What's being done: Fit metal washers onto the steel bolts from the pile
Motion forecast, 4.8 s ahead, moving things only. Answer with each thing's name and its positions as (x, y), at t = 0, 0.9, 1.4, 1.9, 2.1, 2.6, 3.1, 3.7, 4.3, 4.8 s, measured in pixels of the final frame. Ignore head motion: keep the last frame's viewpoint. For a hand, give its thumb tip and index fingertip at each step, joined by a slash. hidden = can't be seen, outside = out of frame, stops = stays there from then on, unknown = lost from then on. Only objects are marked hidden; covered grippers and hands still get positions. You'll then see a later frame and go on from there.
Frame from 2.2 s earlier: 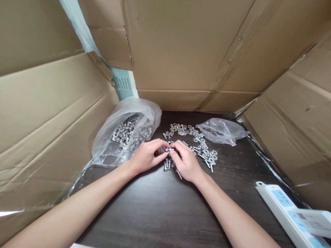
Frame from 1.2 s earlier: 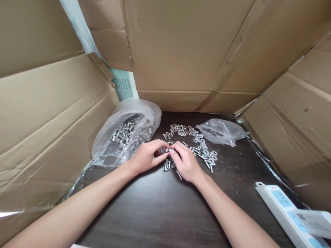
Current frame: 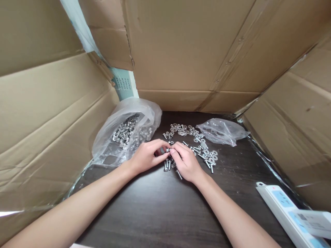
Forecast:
left hand: (168, 153)/(170, 149) (169, 152)/(170, 148) (168, 152)/(169, 149) (167, 152)/(169, 149) (167, 152)/(169, 149) (167, 153)/(169, 151) (167, 154)/(169, 149) (166, 149)/(167, 149) (167, 151)/(165, 155) (166, 154)/(166, 155)

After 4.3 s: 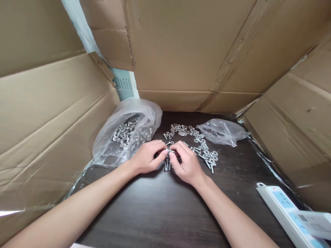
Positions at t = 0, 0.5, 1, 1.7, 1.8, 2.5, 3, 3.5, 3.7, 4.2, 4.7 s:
left hand: (167, 151)/(165, 155) (166, 154)/(166, 155) (169, 155)/(172, 146) (169, 154)/(171, 149) (169, 154)/(170, 149) (169, 153)/(169, 149) (168, 153)/(168, 149) stops

